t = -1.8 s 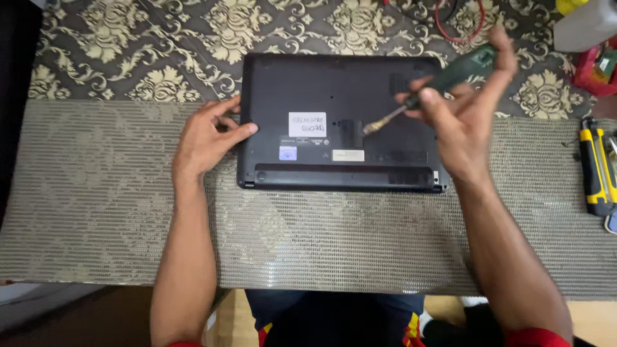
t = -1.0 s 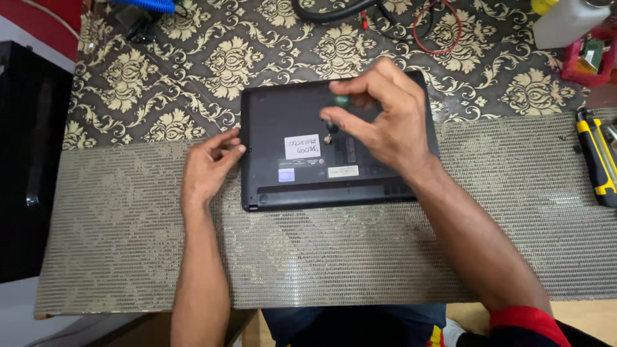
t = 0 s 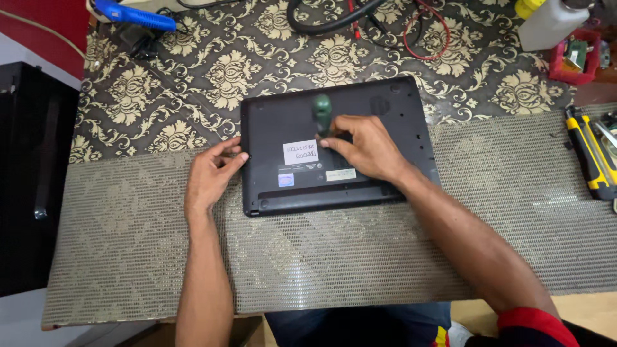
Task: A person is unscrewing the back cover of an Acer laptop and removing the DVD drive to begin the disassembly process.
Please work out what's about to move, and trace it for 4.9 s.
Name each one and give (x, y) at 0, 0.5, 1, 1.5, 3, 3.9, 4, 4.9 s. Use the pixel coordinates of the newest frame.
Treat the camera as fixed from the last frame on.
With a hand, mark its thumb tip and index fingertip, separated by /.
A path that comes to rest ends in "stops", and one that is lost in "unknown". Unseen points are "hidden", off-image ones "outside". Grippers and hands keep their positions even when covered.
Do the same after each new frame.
green-handled screwdriver: (323, 120) (329, 121) (325, 122) (331, 123) (335, 110) (359, 89) (375, 80) (344, 108)
left hand: (246, 158)/(238, 140) (246, 159)/(238, 140) (245, 159)/(238, 139) (245, 159)/(237, 139) (247, 157)/(238, 137) (246, 159)/(238, 139) (245, 158)/(236, 137) (301, 161)/(303, 159)
right hand: (320, 143)/(324, 140) (320, 146)/(317, 138) (319, 148)/(317, 140) (320, 148)/(316, 137) (323, 140)/(318, 119) (339, 115)/(347, 74) (353, 99)/(366, 66) (327, 128)/(334, 106)

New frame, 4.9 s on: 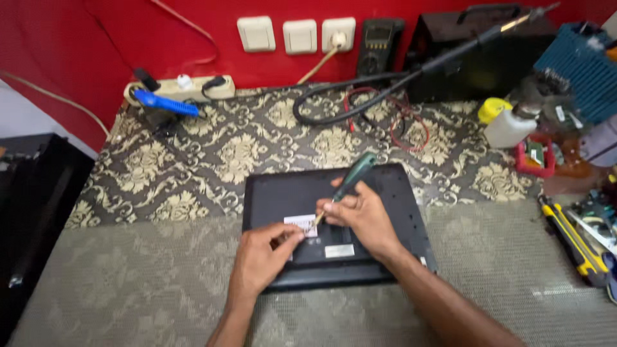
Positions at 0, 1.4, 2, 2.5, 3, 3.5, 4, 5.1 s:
green-handled screwdriver: (342, 190) (404, 156) (345, 164) (322, 174) (319, 177) (321, 172) (317, 172) (322, 176)
left hand: (301, 236)/(303, 234) (250, 224)/(243, 208) stops
right hand: (327, 207)/(333, 187) (394, 156)/(449, 127) (336, 173)/(368, 128) (302, 165)/(329, 159) (315, 164)/(306, 149) (310, 197)/(314, 188) (312, 196)/(310, 178) (309, 197)/(308, 172)

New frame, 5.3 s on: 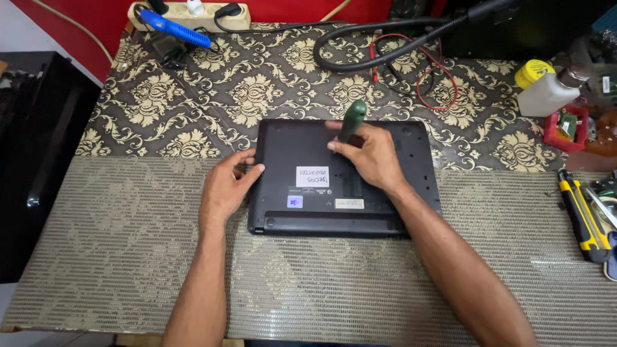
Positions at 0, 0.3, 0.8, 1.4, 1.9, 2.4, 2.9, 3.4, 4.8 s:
green-handled screwdriver: (348, 126) (342, 127) (366, 107) (353, 115) (346, 118) (380, 102) (332, 129) (328, 142) (467, 171)
left hand: (261, 170)/(254, 154) (262, 169)/(254, 153) (286, 171)/(287, 158) (253, 173)/(251, 162) (254, 173)/(251, 160) (257, 171)/(253, 156) (293, 180)/(295, 172) (294, 178)/(298, 171) (264, 170)/(257, 150)
right hand: (327, 149)/(331, 137) (321, 146)/(326, 131) (344, 126)/(355, 102) (337, 137)/(347, 113) (324, 142)/(332, 128) (360, 123)/(373, 105) (313, 150)/(322, 126) (309, 168)/(316, 140) (466, 158)/(498, 150)

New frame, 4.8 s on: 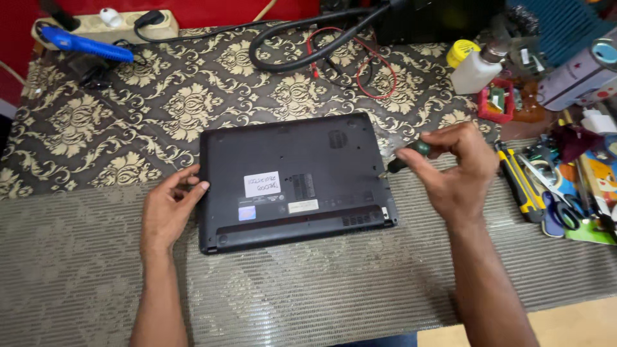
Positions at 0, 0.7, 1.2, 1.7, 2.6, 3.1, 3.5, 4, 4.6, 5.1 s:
green-handled screwdriver: (402, 161) (403, 163) (405, 157) (400, 151) (406, 155) (406, 151) (419, 136) (343, 158) (332, 170) (380, 121)
left hand: (207, 186)/(197, 166) (205, 190)/(194, 169) (204, 188)/(194, 168) (203, 189)/(193, 169) (202, 190)/(192, 169) (183, 163)/(181, 153) (228, 180)/(232, 166) (285, 212)/(286, 199) (284, 209)/(284, 207) (219, 171)/(219, 159)
right hand: (399, 148)/(426, 136) (380, 177)/(385, 164) (381, 175)/(387, 149) (381, 172)/(383, 146) (382, 169)/(389, 145) (377, 173)/(388, 145) (390, 154)/(408, 125) (324, 175)/(341, 148) (308, 191)/(328, 163) (356, 134)/(423, 91)

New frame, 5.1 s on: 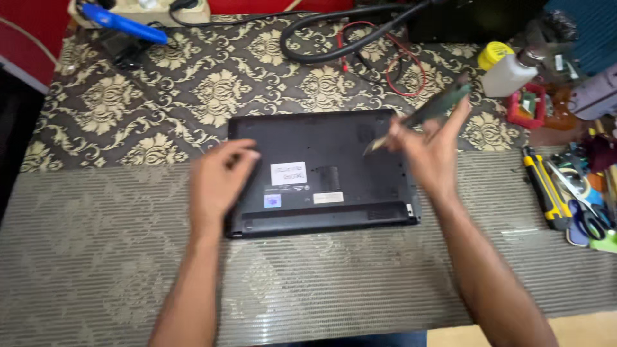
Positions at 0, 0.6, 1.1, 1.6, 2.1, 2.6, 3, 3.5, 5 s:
green-handled screwdriver: (418, 118) (435, 86) (424, 96) (426, 92) (414, 94) (419, 88) (420, 90) (419, 98) (363, 119)
left hand: (253, 157)/(254, 146) (236, 153)/(228, 139) (236, 153)/(230, 138) (236, 154)/(227, 137) (237, 154)/(226, 139) (236, 154)/(226, 140) (237, 154)/(226, 139) (236, 154)/(226, 139) (314, 187)/(315, 170)
right hand: (393, 129)/(466, 90) (418, 101)/(483, 45) (424, 73)/(448, 73) (451, 67)/(443, 45) (394, 112)/(403, 93) (400, 116)/(406, 94) (397, 119)/(404, 87) (396, 116)/(405, 93) (349, 141)/(360, 116)

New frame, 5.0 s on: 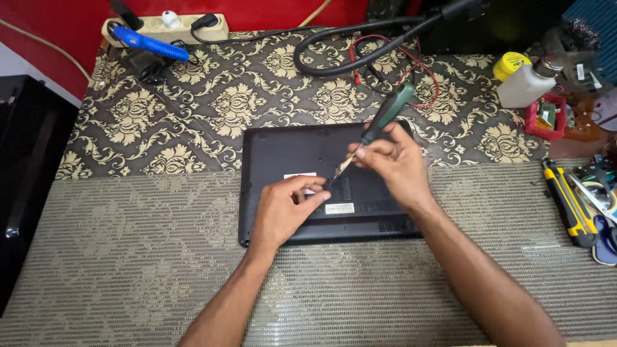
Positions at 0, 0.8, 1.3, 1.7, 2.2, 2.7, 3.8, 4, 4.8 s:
green-handled screwdriver: (373, 131) (356, 146) (464, 98) (451, 115) (423, 123) (427, 124) (425, 122) (425, 120) (429, 127)
left hand: (325, 197)/(326, 181) (319, 192)/(321, 188) (253, 163)/(241, 148) stops
right hand: (359, 152)/(370, 128) (339, 172)/(346, 145) (452, 100)/(476, 75) (437, 116)/(464, 82) (410, 129)/(451, 85) (434, 107)/(433, 85) (404, 141)/(412, 117) (403, 146)/(410, 116) (403, 141)/(412, 122)

